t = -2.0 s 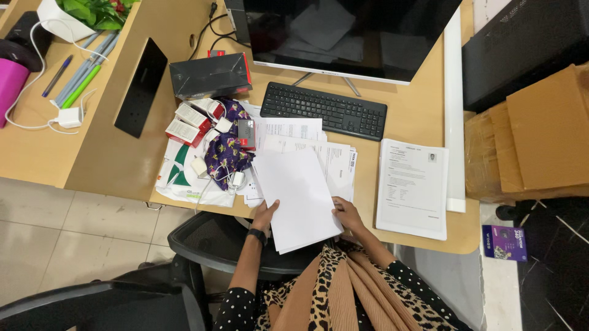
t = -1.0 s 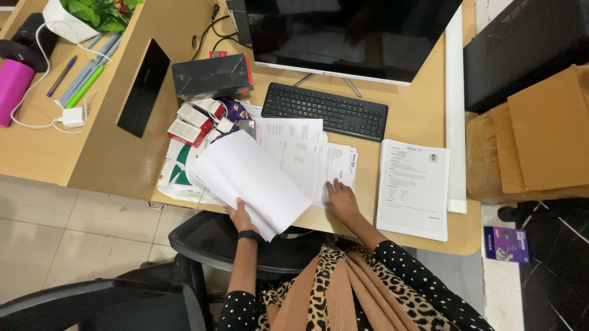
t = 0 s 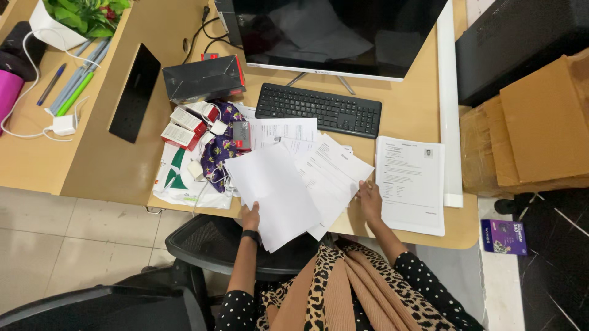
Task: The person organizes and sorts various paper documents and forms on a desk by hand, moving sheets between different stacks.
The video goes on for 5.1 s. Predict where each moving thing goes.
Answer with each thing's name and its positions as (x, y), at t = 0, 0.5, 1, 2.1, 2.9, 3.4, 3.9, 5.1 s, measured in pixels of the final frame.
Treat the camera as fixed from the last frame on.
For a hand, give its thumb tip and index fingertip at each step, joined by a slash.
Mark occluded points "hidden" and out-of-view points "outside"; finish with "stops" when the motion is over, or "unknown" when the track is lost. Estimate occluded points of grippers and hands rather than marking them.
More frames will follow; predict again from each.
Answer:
stack of white papers: (273, 196) (284, 196) (278, 209) (289, 201) (243, 181) (245, 186) (250, 189) (286, 197)
plain printed resume sheet: (331, 180) (340, 172) (297, 171) (290, 198) (245, 178) (247, 183) (251, 186) (287, 195)
printed form with logo and QR codes: (337, 165) (337, 165) (337, 165) (337, 165) (337, 165) (308, 173) (308, 175) (358, 198)
left hand: (256, 200)/(248, 196) (267, 202)/(266, 196) (270, 203)/(271, 199) (272, 200)/(272, 199) (240, 198)/(234, 192) (238, 198)/(233, 192) (241, 199)/(236, 192) (266, 199)/(265, 192)
right hand: (361, 183)/(368, 182) (358, 182)/(360, 177) (334, 171)/(333, 167) (314, 185)/(315, 174) (306, 216)/(319, 176) (307, 215)/(320, 178) (315, 209)/(318, 186) (390, 194)/(383, 186)

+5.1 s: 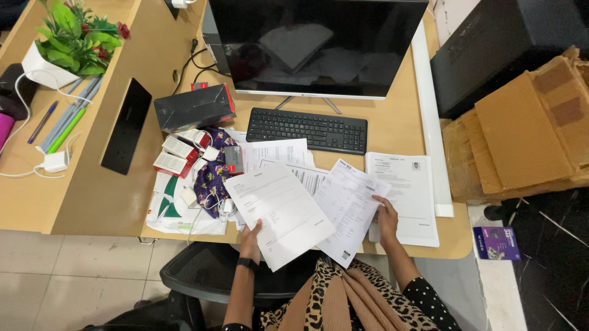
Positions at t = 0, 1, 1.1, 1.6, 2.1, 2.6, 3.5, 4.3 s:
stack of white papers: (279, 216) (270, 222) (259, 234) (258, 211) (278, 223) (280, 220) (275, 218) (208, 215)
plain printed resume sheet: (280, 214) (273, 219) (269, 216) (253, 200) hidden hidden hidden hidden
printed form with logo and QR codes: (348, 211) (319, 195) (292, 198) (297, 215) (281, 221) (280, 218) (274, 217) (204, 215)
bordered resume sheet with gray bars: (307, 178) (307, 178) (307, 178) (307, 178) (307, 178) (307, 178) (307, 178) (280, 195)
left hand: (259, 220)/(258, 213) (264, 226)/(263, 222) (264, 226)/(264, 223) (264, 224)/(266, 221) (251, 215)/(260, 221) (254, 215)/(260, 219) (264, 222)/(260, 217) (218, 232)/(211, 229)
right hand: (380, 206)/(372, 198) (330, 201)/(322, 190) (325, 201)/(318, 189) (321, 225)/(323, 204) (313, 221)/(304, 195) (310, 218)/(312, 192) (295, 222)/(299, 199) (294, 230)/(298, 194)

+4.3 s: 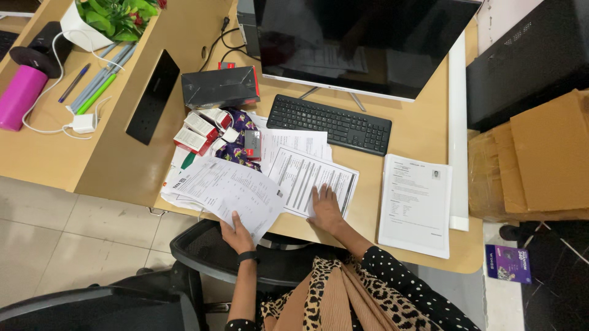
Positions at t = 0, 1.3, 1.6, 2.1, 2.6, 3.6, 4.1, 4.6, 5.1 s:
stack of white papers: (225, 195) (250, 191) (261, 196) (299, 200) (288, 210) (280, 208) (288, 210) (293, 211) (314, 189)
printed form with logo and QR codes: (230, 194) (253, 190) (264, 195) (301, 201) (275, 186) (272, 191) (272, 193) (274, 166) (308, 135)
bordered resume sheet with gray bars: (311, 185) (348, 170) (392, 162) (373, 153) (308, 203) (317, 207) (312, 204) (297, 211) (320, 190)
left hand: (234, 213)/(227, 209) (243, 205)/(244, 195) (254, 206)/(253, 195) (280, 207)/(278, 201) (272, 205)/(272, 207) (280, 216)/(275, 209) (281, 214)/(277, 209) (278, 210)/(275, 203) (298, 201)/(297, 190)
right hand: (308, 222)/(316, 187) (370, 187)/(361, 177) (396, 180)/(394, 171) (364, 174)/(361, 166) (339, 207)/(323, 211) (354, 202)/(359, 197) (341, 210)/(344, 195) (321, 211)/(324, 195) (334, 199)/(333, 190)

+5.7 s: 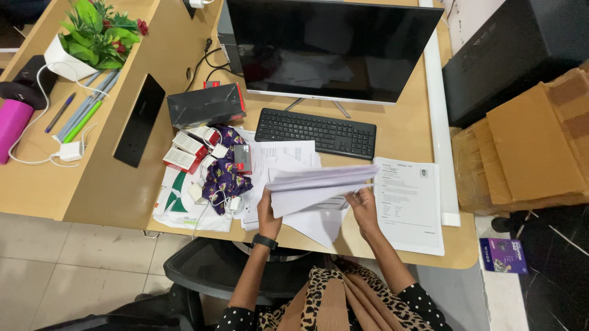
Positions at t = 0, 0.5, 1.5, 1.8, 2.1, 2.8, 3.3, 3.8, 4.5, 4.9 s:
stack of white papers: (319, 187) (316, 188) (327, 201) (374, 193) (394, 216) (400, 212) (396, 212) (411, 209) stops
bordered resume sheet with gray bars: (319, 199) (321, 190) (351, 218) (408, 205) (426, 207) (448, 193) (437, 200) (456, 207) stops
left hand: (284, 201)/(274, 184) (282, 198)/(275, 190) (290, 201)/(295, 200) (331, 196)/(330, 188) (364, 220)/(361, 217) (363, 220)/(354, 208) (370, 224)/(358, 212) (338, 214)/(351, 191) (278, 233)/(284, 220) (287, 229)/(291, 221)
right hand: (345, 196)/(347, 180) (344, 195)/(344, 186) (355, 209)/(351, 206) (395, 218)/(385, 215) (425, 232)/(430, 224) (438, 232)/(451, 223) (416, 239)/(443, 229) (364, 222)/(387, 204) (285, 235)/(294, 211) (300, 231)/(312, 212)

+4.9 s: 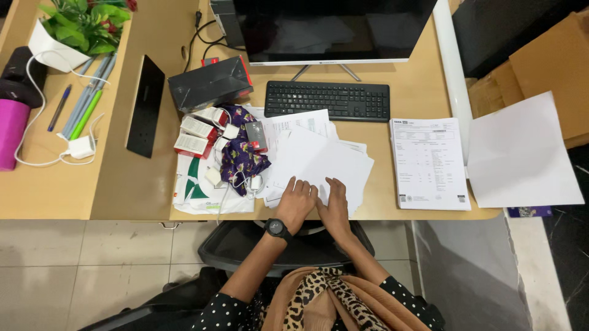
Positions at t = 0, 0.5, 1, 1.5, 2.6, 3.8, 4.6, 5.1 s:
bordered resume sheet with gray bars: (523, 154) (523, 154) (523, 154) (523, 154) (508, 151) (478, 158) (445, 156) (435, 159)
small gray and red box: (256, 136) (256, 136) (255, 127) (339, 140) (382, 175) (422, 154) (406, 161) (406, 161)
left hand: (307, 198)/(310, 189) (280, 191)/(288, 180) (273, 148)/(257, 121) (337, 159)/(336, 133) (382, 190)/(379, 162) (424, 161)/(407, 140) (400, 174)/(382, 164) (404, 190)/(386, 178)
right hand: (319, 198)/(329, 178) (324, 197)/(333, 182) (325, 202)/(338, 188) (401, 196)/(417, 192) (441, 205)/(438, 183) (424, 205)/(442, 182) (441, 195)/(470, 181) (442, 198)/(466, 180)

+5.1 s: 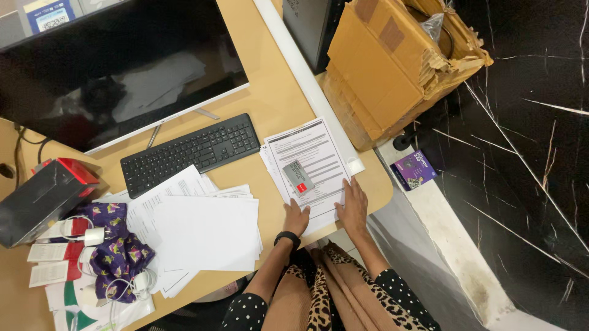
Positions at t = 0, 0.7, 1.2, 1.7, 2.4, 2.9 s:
purple floral cloth: (116, 250) (116, 250) (116, 250) (116, 250) (123, 241) (136, 236)
left hand: (308, 206)/(290, 199) (305, 237)/(297, 205) (297, 234)/(298, 211) (270, 233)/(255, 212) (162, 264)/(145, 250) (164, 241)/(171, 242)
right hand: (336, 204)/(348, 179) (294, 190)/(306, 165) (304, 189)/(316, 167) (279, 208)/(290, 184) (225, 259)/(221, 237) (184, 267)/(203, 229)

